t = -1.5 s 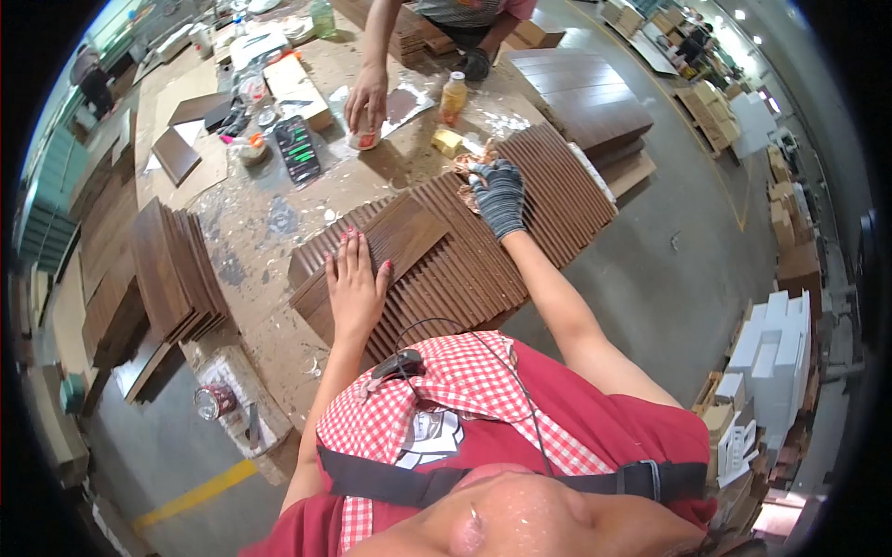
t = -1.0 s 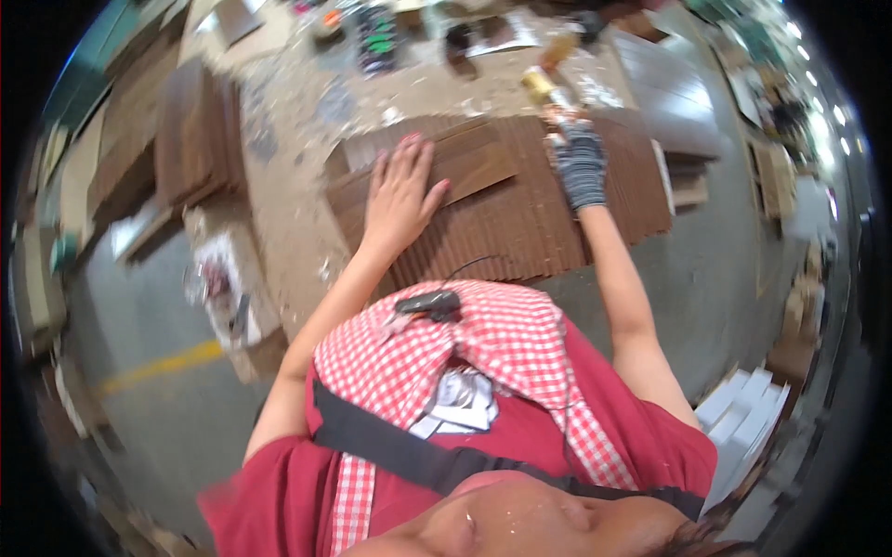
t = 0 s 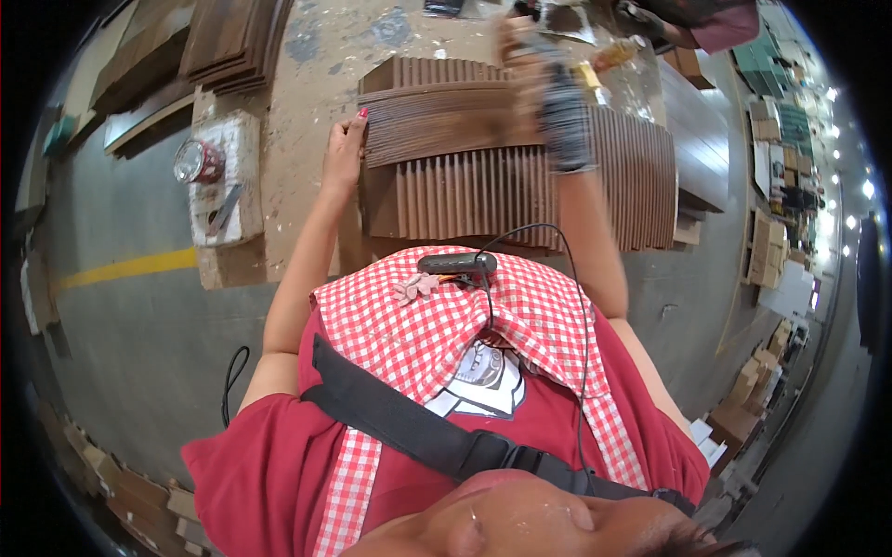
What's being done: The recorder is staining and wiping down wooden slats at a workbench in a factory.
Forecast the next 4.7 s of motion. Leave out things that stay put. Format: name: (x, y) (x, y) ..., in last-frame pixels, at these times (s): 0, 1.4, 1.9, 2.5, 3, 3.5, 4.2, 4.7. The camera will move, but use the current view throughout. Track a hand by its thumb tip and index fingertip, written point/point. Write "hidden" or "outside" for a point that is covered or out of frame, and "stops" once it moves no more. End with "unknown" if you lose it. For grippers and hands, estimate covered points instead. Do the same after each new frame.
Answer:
brown wooden slat: (449, 120) (520, 99) (499, 139) (486, 136) (486, 134) (504, 135) (507, 141) (517, 110)
stained rag: (524, 77) (637, 191) (641, 170) (443, 123) (572, 118) (596, 143) (588, 139) (620, 142)
left hand: (357, 116)/(361, 129) (427, 132)/(429, 113) (391, 158)/(420, 143) (376, 117)/(384, 107) (378, 117)/(383, 104) (386, 125)/(388, 115) (387, 144)/(392, 125) (384, 125)/(385, 104)
right hand: (516, 48)/(511, 35) (651, 188)/(641, 174) (656, 170)/(645, 159) (442, 128)/(435, 115) (574, 119)/(571, 112) (611, 137)/(611, 127) (604, 130)/(598, 112) (621, 143)/(620, 138)

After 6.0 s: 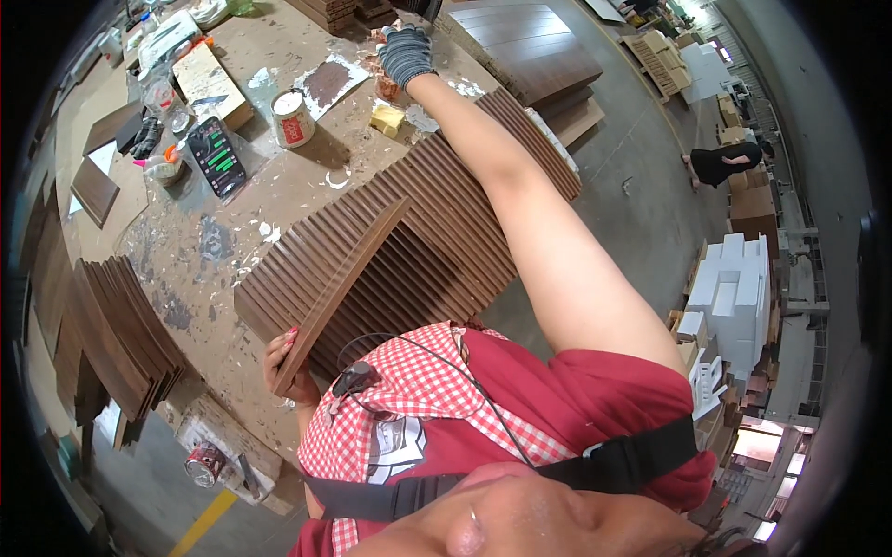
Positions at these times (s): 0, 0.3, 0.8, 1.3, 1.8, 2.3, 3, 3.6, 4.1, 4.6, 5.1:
brown wooden slat: (339, 288) (336, 289) (333, 299) (343, 303) (329, 307) (328, 306) (332, 301) (329, 297) (326, 297) (333, 291) (333, 287)
stained rag: (385, 45) (387, 45) (388, 55) (471, 52) (465, 59) (391, 61) (424, 76) (274, 313) (296, 298) (277, 334) (280, 336)
plastic bottle of amber liquid: (387, 77) (382, 78) (386, 83) (423, 45) (418, 67) (388, 86) (384, 103) stops
left hand: (298, 348)/(290, 345) (294, 350)/(284, 346) (289, 359)/(282, 354) (299, 362)/(287, 352) (286, 355)/(262, 338) (263, 359)/(240, 345) (233, 341)/(255, 342) (234, 348)/(260, 348) (244, 355)/(264, 355) (246, 340)/(264, 337) (255, 357)/(264, 344)
right hand: (385, 42)/(388, 31) (378, 46)/(385, 33) (380, 51)/(383, 39) (468, 42)/(466, 54) (457, 50)/(460, 46) (385, 60)/(390, 44) (430, 58)/(425, 41) (290, 327)/(272, 307) (308, 309)/(287, 286) (298, 350)/(279, 332) (292, 350)/(280, 328)

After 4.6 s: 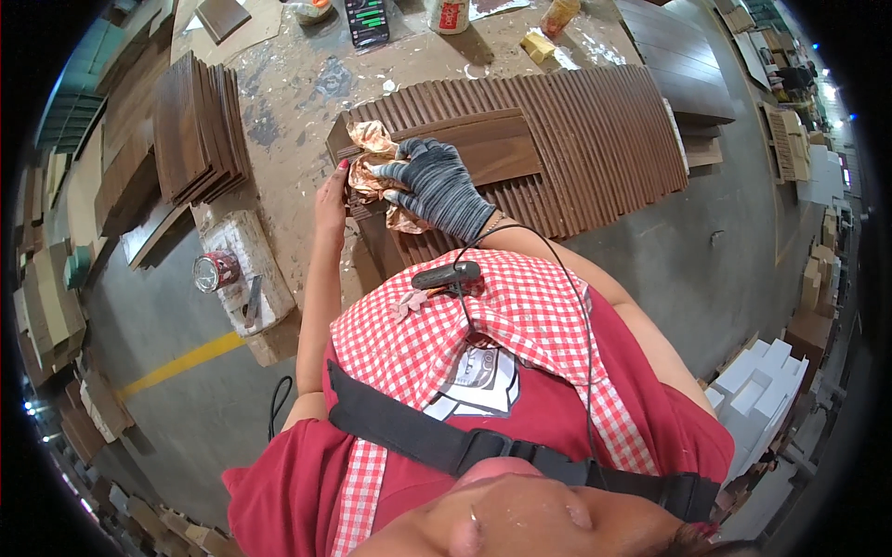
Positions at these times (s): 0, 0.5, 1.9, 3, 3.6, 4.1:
brown wooden slat: (449, 157) (451, 153) (446, 167) (448, 167) (470, 154) (448, 174)
stained rag: (376, 170) (381, 171) (450, 130) (453, 133) (407, 159) (504, 111)
left hand: (337, 167)/(354, 172) (337, 186)/(351, 179) (357, 187)/(373, 185) (358, 195)/(369, 207) (368, 193)/(372, 202) (370, 192)/(378, 205)
right hand: (390, 194)/(379, 169) (388, 189)/(385, 163) (450, 145)/(452, 126) (454, 147)/(457, 128) (408, 178)/(410, 161) (507, 113)/(506, 104)

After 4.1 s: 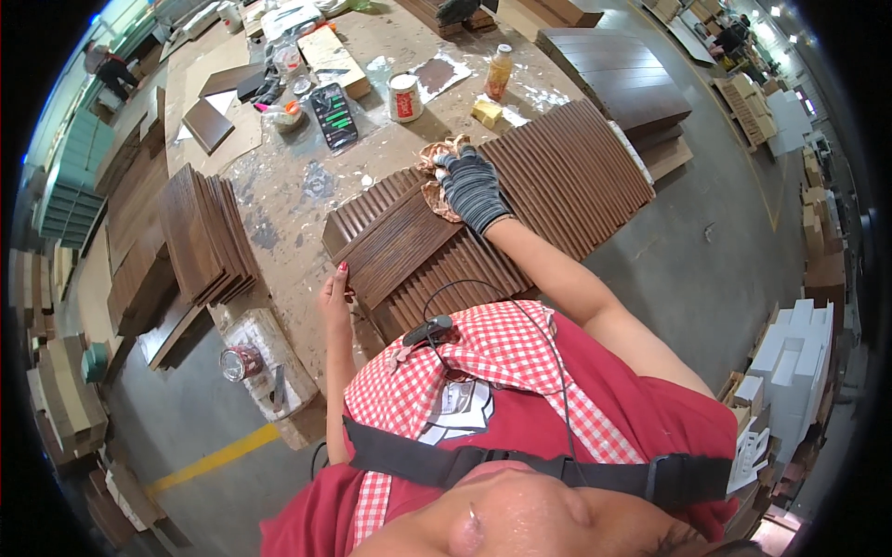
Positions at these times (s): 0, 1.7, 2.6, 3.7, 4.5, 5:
brown wooden slat: (404, 240) (392, 212) (401, 205) (412, 229) (411, 215) (396, 225)
stained rag: (440, 173) (355, 200) (346, 252) (501, 174) (378, 229) (520, 154)
left hand: (339, 267)/(348, 278) (344, 274)/(334, 260) (346, 282)/(344, 272) (347, 269)/(357, 263) (360, 278)/(367, 286) (338, 275)/(355, 279)
right hand: (443, 173)/(441, 166) (370, 204)/(362, 199) (352, 245)/(352, 236) (512, 164)/(513, 152) (388, 224)/(380, 211) (541, 146)/(527, 144)

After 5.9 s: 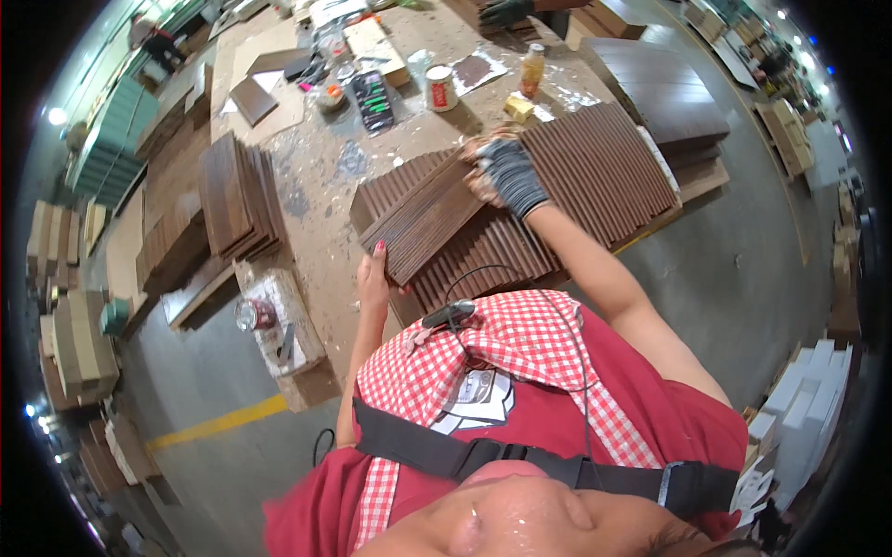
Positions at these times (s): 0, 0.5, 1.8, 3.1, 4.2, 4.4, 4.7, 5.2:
brown wooden slat: (429, 216) (426, 184) (450, 231) (216, 199) (201, 205) (195, 204) (199, 206) (222, 190)
stained rag: (482, 160) (512, 151) (563, 152) (574, 162) (571, 162) (571, 163) (569, 164) (555, 148)
left hand: (378, 244)/(389, 251) (385, 233)/(385, 221) (394, 285)/(393, 269) (222, 235)/(225, 245) (231, 160)/(184, 180) (225, 163)/(178, 187) (224, 163)/(177, 189) (407, 202)/(381, 181)
right hand: (475, 160)/(474, 155) (518, 133)/(515, 127) (570, 147)/(572, 139) (582, 151)/(580, 143) (577, 159)/(578, 148) (581, 159)/(580, 149) (579, 164)/(579, 152) (566, 148)/(562, 136)

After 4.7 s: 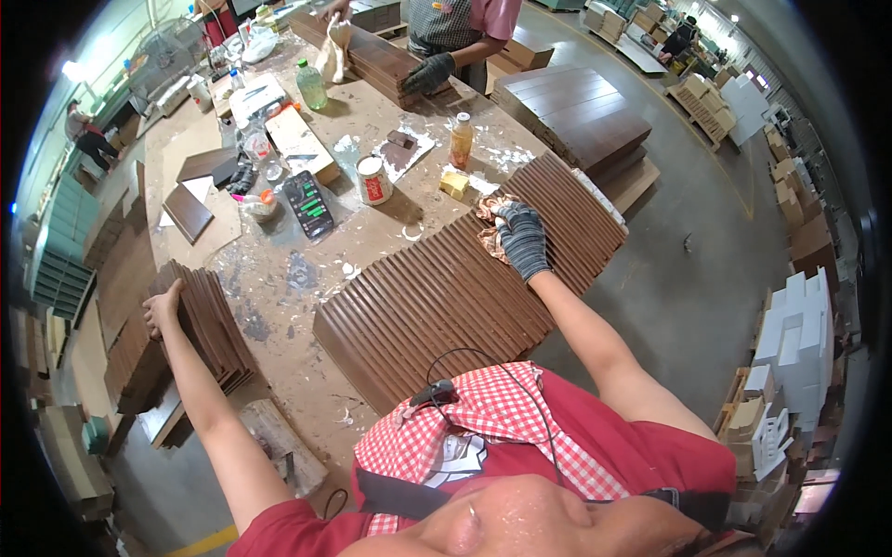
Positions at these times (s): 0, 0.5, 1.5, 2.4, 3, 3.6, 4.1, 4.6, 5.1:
brown wooden slat: (164, 323) (186, 308) stops
stained rag: (492, 224) (477, 212) (463, 201) (480, 209) (441, 114) (434, 108) (545, 107) (476, 116) (357, 348)
plastic bottle of amber liquid: (460, 142) (460, 142) (460, 142) (460, 142) (452, 138) (485, 104) (513, 79) (473, 148) (451, 156)
brown wooden slat: hidden hidden hidden (327, 360) (381, 263) (401, 275) (390, 288) (391, 284) (392, 262)
left hand: (181, 279)/(141, 307) (355, 296)/(328, 281) (361, 306)/(336, 286) (343, 385)/(325, 383) (379, 326)/(365, 310) (393, 348)/(379, 329) (387, 358)/(374, 349) (379, 352)/(370, 337) (378, 339)/(369, 325)
right hand: (501, 222)/(499, 210) (487, 209)/(481, 199) (453, 215)/(460, 190) (483, 193)/(480, 194) (433, 110)/(436, 111) (429, 115)/(431, 114) (550, 90)/(535, 89) (472, 109)/(471, 103) (367, 327)/(361, 319)

